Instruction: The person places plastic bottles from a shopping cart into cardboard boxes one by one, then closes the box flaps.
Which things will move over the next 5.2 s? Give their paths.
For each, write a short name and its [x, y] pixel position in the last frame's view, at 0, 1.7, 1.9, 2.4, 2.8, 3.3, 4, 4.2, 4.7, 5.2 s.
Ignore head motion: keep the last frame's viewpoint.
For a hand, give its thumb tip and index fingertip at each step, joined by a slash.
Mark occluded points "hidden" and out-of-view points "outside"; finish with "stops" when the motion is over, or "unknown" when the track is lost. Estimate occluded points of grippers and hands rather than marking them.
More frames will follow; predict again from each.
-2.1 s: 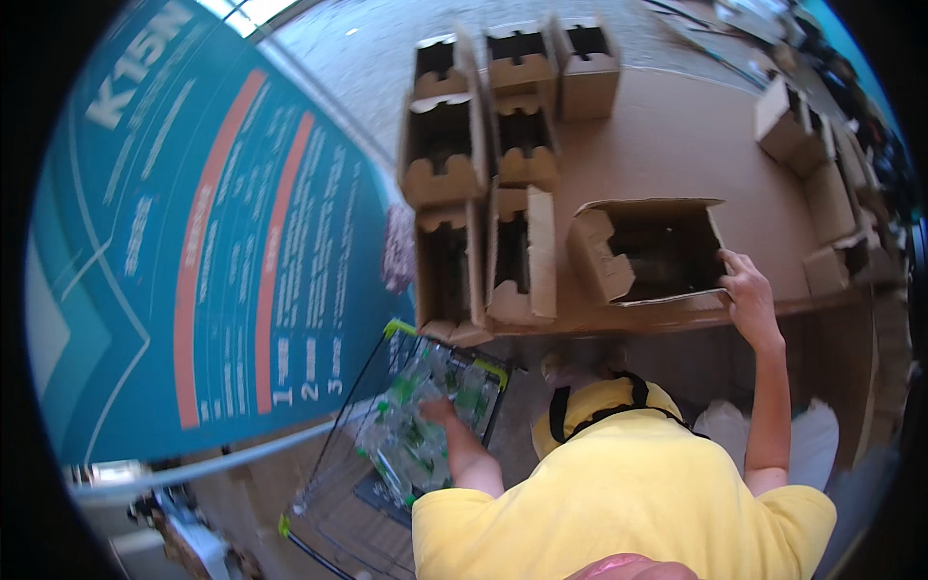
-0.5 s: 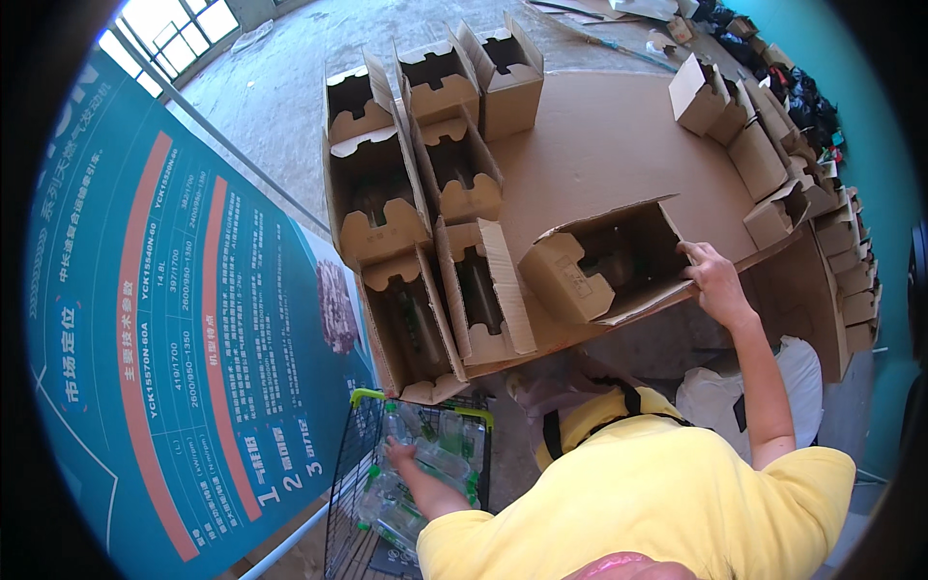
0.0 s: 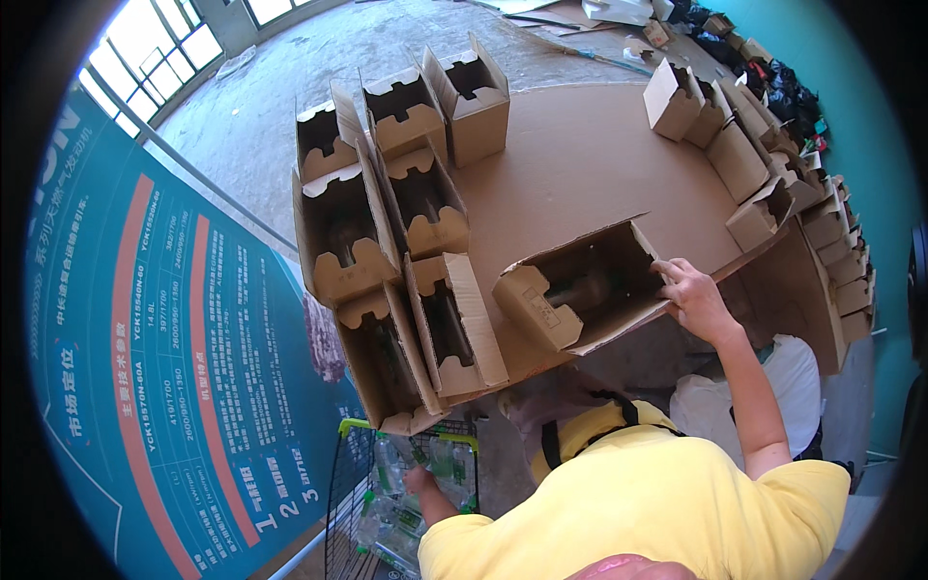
large brown cardboard box: [583, 290] [580, 292] [600, 284] [587, 300] [585, 299] [581, 287] [579, 285] [574, 279] [564, 269] [564, 277]
clear bottle with green cap: [413, 461] [550, 390] [614, 250] [590, 311] [569, 301] [559, 284] [567, 281] hidden hidden hidden
left hand: [427, 475]/[421, 475] [613, 436]/[533, 330] [645, 297]/[604, 231] [578, 352]/[560, 326] [574, 344]/[547, 316] [549, 326]/[544, 313] [572, 285]/[571, 276] [578, 302]/[567, 293] [547, 316]/[504, 287] [540, 297]/[522, 270]
right hand: [672, 304]/[665, 299] [646, 300]/[653, 292] [645, 301]/[653, 292] [650, 320]/[659, 308] [651, 320]/[659, 310] [644, 307]/[654, 296] [649, 299]/[656, 294] [643, 294]/[636, 275] [622, 268]/[620, 220] [620, 253]/[622, 219]

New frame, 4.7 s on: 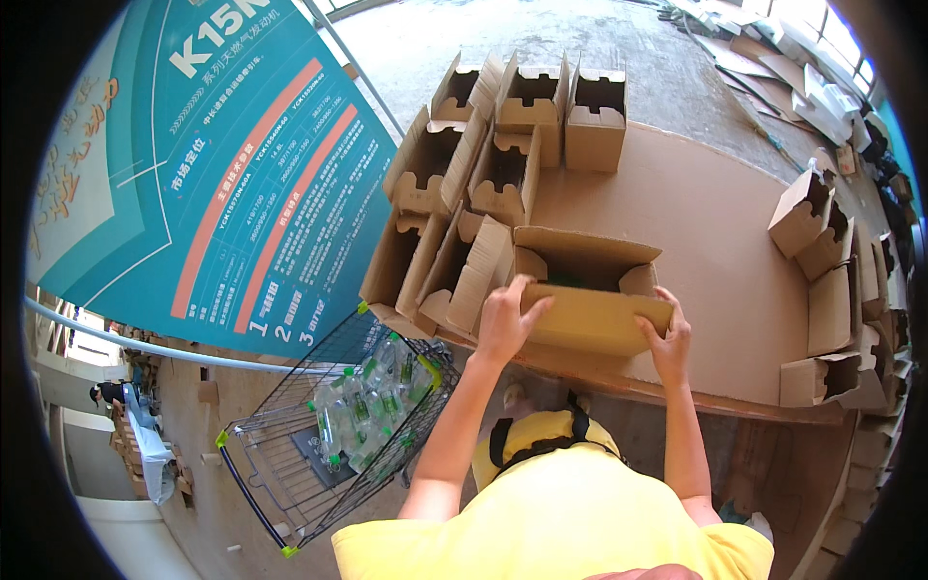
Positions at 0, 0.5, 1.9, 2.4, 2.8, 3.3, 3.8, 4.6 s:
large brown cardboard box: [584, 290] [583, 299] [573, 234] [564, 183] [572, 179] [570, 186] [567, 185] [563, 191]
narrow brown cardboard box: [819, 380] [819, 380] [819, 380] [819, 380] [819, 380] [814, 382] [770, 342] [652, 321]
left hand: [546, 317]/[529, 273] [552, 300]/[551, 269] [589, 304]/[573, 251] [590, 244]/[564, 198] [589, 227]/[562, 187] [579, 226]/[553, 183] [581, 227]/[554, 183] [395, 373]/[394, 369]
right hand: [636, 323]/[663, 282] [646, 310]/[669, 284] [604, 250]/[599, 239] [594, 196]/[596, 190] [670, 307]/[684, 288] [788, 387]/[809, 375] [732, 379]/[740, 369] [650, 340]/[669, 317]

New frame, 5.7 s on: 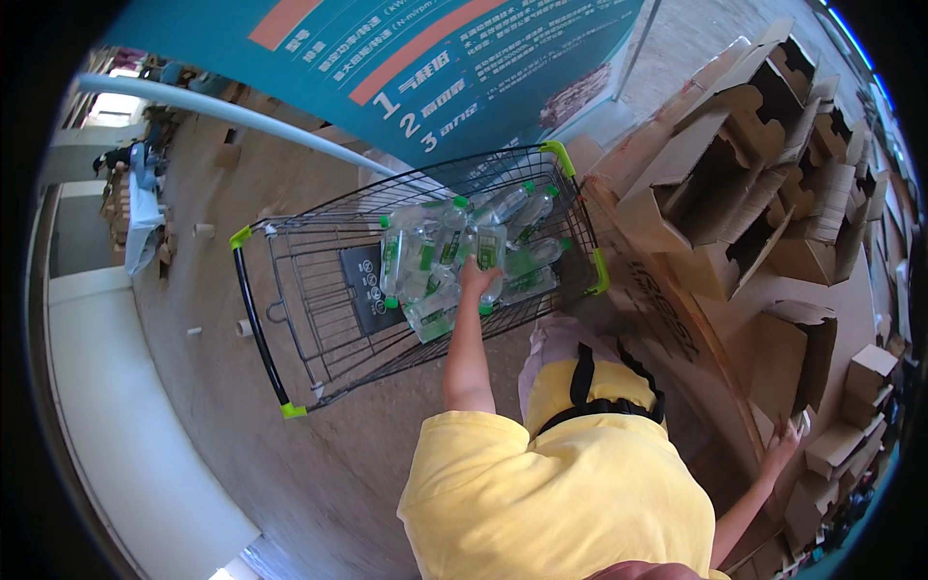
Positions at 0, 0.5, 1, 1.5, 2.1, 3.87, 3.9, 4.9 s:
narrow brown cardboard box: [792, 362] [798, 366] [790, 394] [795, 380] [801, 393] [795, 356] [797, 355] [856, 216]
clear bottle with green cap: [489, 258] [607, 282] [821, 402] [759, 360] [782, 385] hidden hidden hidden
left hand: [502, 273]/[478, 259] [592, 311]/[601, 230] [793, 410]/[818, 380] [737, 357]/[750, 340] [796, 355]/[811, 321] [764, 378]/[795, 363] [766, 383]/[797, 367] [846, 237]/[856, 215]
right hand: [779, 426]/[785, 415] [777, 418]/[781, 399] [773, 422]/[776, 410] [769, 413]/[770, 405] [781, 428]/[801, 430] [786, 363]/[802, 366] [793, 357]/[807, 360] [755, 463]/[774, 456]

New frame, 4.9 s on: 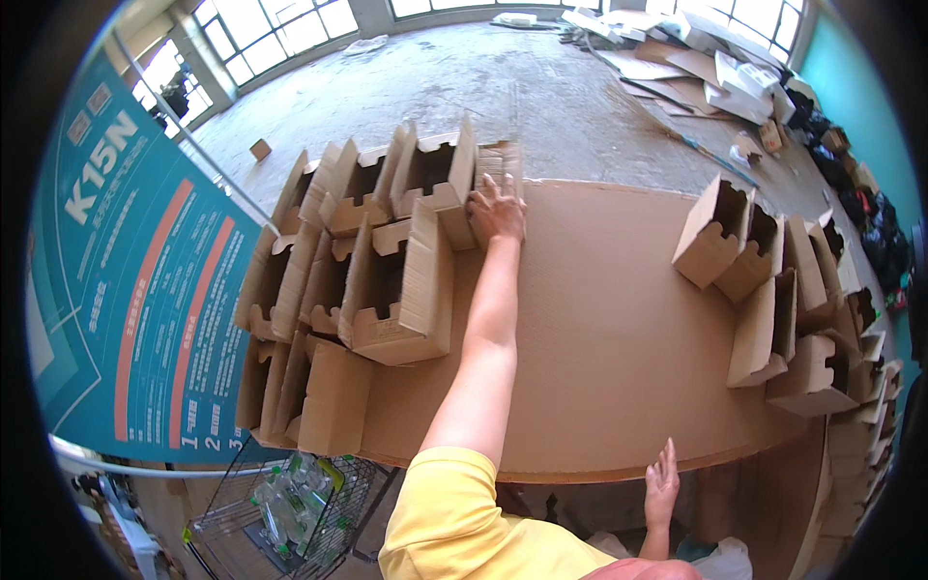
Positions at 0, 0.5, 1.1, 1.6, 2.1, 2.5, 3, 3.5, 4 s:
open brown cardboard box: [712, 232] [709, 228] [695, 233] [652, 345] [650, 347] [660, 356] [618, 391] [586, 400] [554, 414]
wire shopping cart with green corners: [283, 515] [283, 515] [283, 515] [283, 515] [275, 537] [318, 564] outside outside outside
left hand: [520, 204]/[505, 176] [520, 328]/[519, 290] [315, 492]/[302, 483] [333, 543]/[328, 543] [327, 542]/[325, 547] [362, 554]/[359, 558] [435, 572]/[432, 576] [460, 574]/[460, 577] outside
right hand: [649, 471]/[670, 440] [698, 236]/[719, 207] [683, 242]/[688, 242] [657, 368]/[665, 361] [659, 373]/[668, 364] [675, 384]/[683, 370] [637, 415]/[641, 409] [605, 423]/[613, 421] [601, 450]/[597, 446]

